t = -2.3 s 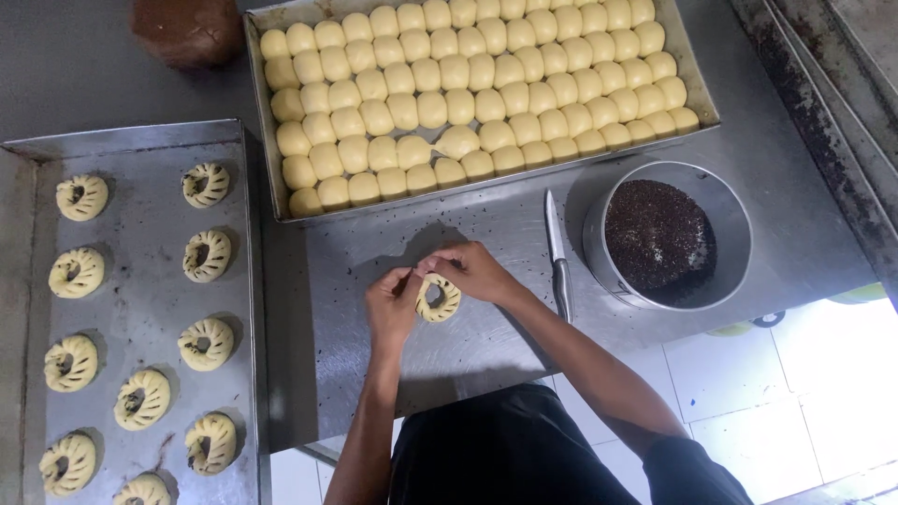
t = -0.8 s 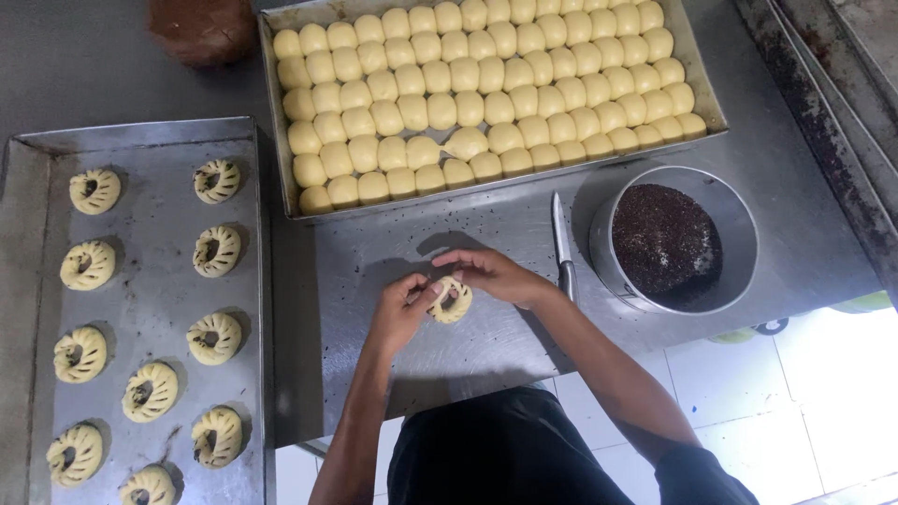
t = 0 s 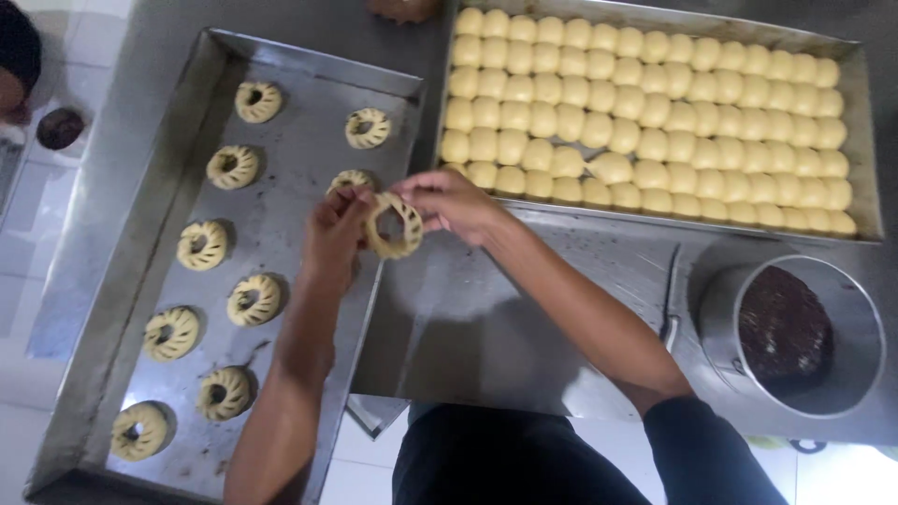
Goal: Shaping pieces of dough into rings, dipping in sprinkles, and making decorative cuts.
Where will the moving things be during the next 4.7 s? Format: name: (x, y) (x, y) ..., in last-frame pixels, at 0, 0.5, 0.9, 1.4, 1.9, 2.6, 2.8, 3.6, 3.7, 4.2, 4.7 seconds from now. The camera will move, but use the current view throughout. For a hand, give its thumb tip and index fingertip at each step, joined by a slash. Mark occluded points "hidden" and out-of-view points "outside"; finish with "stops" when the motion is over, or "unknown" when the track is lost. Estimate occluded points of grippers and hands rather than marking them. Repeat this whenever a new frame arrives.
scored dough ring: (393, 226) (286, 138) (290, 133) (298, 146) (301, 147) (286, 148) stops
piece of yellow dough: (609, 168) (609, 168) (609, 168) (609, 168) (609, 168) (595, 168) (587, 171) (592, 116) (593, 100) (567, 132) (575, 201)
left hand: (365, 195)/(372, 196) (255, 108)/(262, 114) (262, 106)/(268, 120) (274, 122)/(275, 127) (284, 119)/(282, 124) (428, 143)/(422, 125) (560, 216)/(566, 183) (577, 224)/(581, 185) (577, 224)/(581, 185) (564, 180)/(561, 152) (605, 155)/(608, 170)
right hand: (405, 194)/(392, 193) (291, 109)/(282, 109) (289, 106)/(286, 106) (299, 121)/(294, 123) (305, 107)/(302, 107) (604, 132)/(596, 126) (605, 148)/(614, 149) (615, 86)/(635, 75) (617, 70)/(637, 59) (615, 108)/(607, 72) (640, 202)/(637, 187)

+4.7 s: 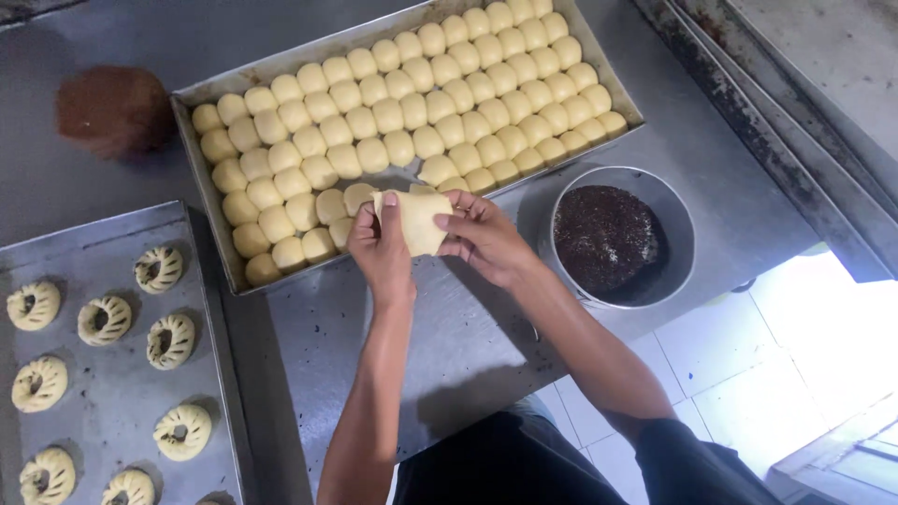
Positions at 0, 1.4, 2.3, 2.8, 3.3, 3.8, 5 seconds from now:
piece of yellow dough: (417, 222) (451, 254) (597, 238) (586, 198) (568, 219) (607, 198) (583, 253)
left hand: (386, 196)/(398, 205) (429, 237)/(443, 241) (448, 267)/(476, 267) (438, 276)/(459, 277) (427, 288)/(445, 289) (431, 292)/(449, 293) (464, 301)/(480, 296)
right hand: (438, 220)/(432, 206) (473, 256)/(462, 244) (627, 252)/(620, 235) (587, 224)/(581, 202) (575, 239)/(566, 225) (603, 202)/(602, 193) (606, 247)/(571, 226)

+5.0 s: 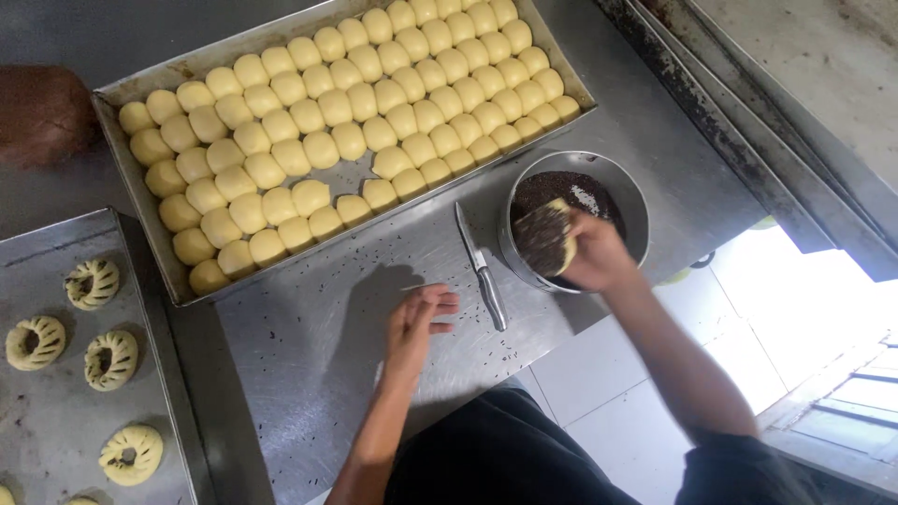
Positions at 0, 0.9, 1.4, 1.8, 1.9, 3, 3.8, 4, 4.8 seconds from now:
piece of yellow dough: (544, 238) (370, 289) (366, 294) (374, 302) (375, 303) (371, 301) (375, 298) stops
left hand: (430, 293)/(446, 288) (354, 287)/(345, 268) (383, 341)/(370, 309) (391, 365)/(376, 331) (387, 363)/(375, 329) (397, 347)/(371, 310) (390, 343)/(374, 307) (398, 353)/(381, 317) (402, 351)/(378, 314)
right hand: (564, 230)/(531, 212) (406, 296)/(393, 285) (401, 332)/(385, 306) (418, 343)/(398, 315) (416, 333)/(400, 307) (400, 338)/(388, 304) (398, 333)/(380, 303) (408, 344)/(389, 312) (403, 345)/(387, 311)

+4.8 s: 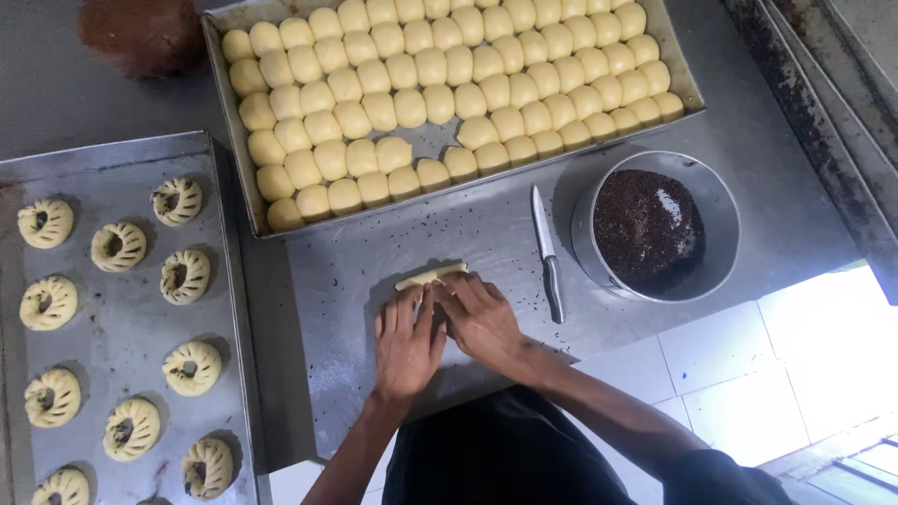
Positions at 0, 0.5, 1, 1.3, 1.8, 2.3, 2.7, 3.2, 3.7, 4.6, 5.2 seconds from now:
piece of yellow dough: (432, 275) (436, 282) (441, 283) (438, 288) (440, 293) (437, 292) (434, 302) stops
left hand: (444, 328)/(428, 287) (450, 337)/(433, 298) (446, 339)/(433, 300) (448, 346)/(434, 305) (443, 343)/(431, 310) (448, 347)/(434, 307) (438, 325)/(423, 282) (416, 317)/(415, 296) (452, 331)/(421, 283) (428, 350)/(418, 302) (390, 326)/(391, 308)
right hand: (447, 322)/(438, 286) (452, 332)/(442, 296) (453, 320)/(445, 295) (456, 336)/(446, 302) (461, 339)/(447, 308) (451, 335)/(444, 308) (448, 314)/(435, 283) (467, 299)/(453, 283) (450, 311)/(447, 277) (464, 327)/(448, 290) (493, 286)/(478, 278)

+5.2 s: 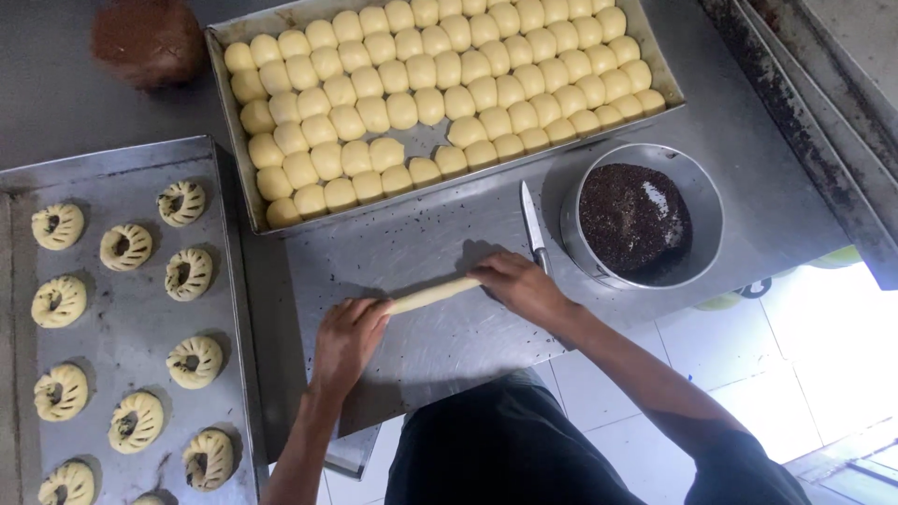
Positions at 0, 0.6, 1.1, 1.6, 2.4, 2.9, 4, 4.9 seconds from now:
piece of yellow dough: (431, 295) (422, 311) (416, 277) (427, 312) (420, 289) (418, 285) (427, 277) (420, 282)
knife with metal handle: (537, 247) (537, 247) (537, 247) (537, 247) (537, 247) (537, 247) (525, 285) (409, 310)
left hand: (387, 323)/(387, 304) (468, 359)/(434, 310) (406, 293)/(385, 250) (387, 345)/(379, 314) (371, 313)/(366, 291) (360, 316)/(356, 300) (395, 322)/(362, 286) (365, 310)/(356, 298)
right hand: (487, 283)/(472, 275) (448, 349)/(442, 301) (430, 274)/(431, 229) (490, 311)/(470, 284) (481, 278)/(466, 258) (487, 273)/(481, 255) (533, 300)/(520, 283) (467, 331)/(415, 310)

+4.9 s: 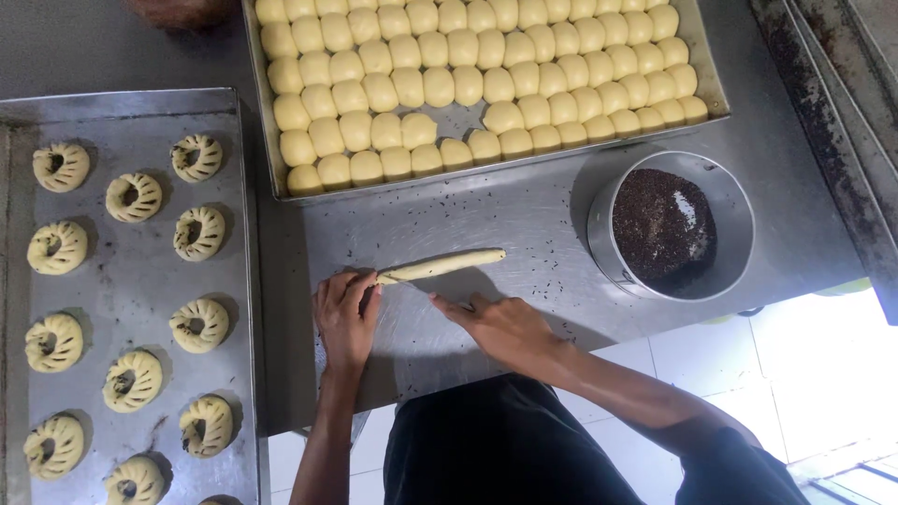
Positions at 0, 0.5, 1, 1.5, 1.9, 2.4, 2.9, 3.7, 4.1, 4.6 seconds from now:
knife with metal handle: (432, 296) (435, 294) (433, 292) (448, 291) (451, 293) (456, 293) (467, 291) (477, 288) (473, 290) (486, 286)
right hand: (485, 321)/(434, 295) (489, 319)/(436, 291) (486, 316)/(435, 291) (497, 316)/(449, 290) (506, 317)/(453, 292) (505, 318)/(460, 293) (509, 319)/(471, 291) (519, 317)/(482, 286) (526, 317)/(476, 292) (525, 314)/(492, 287)

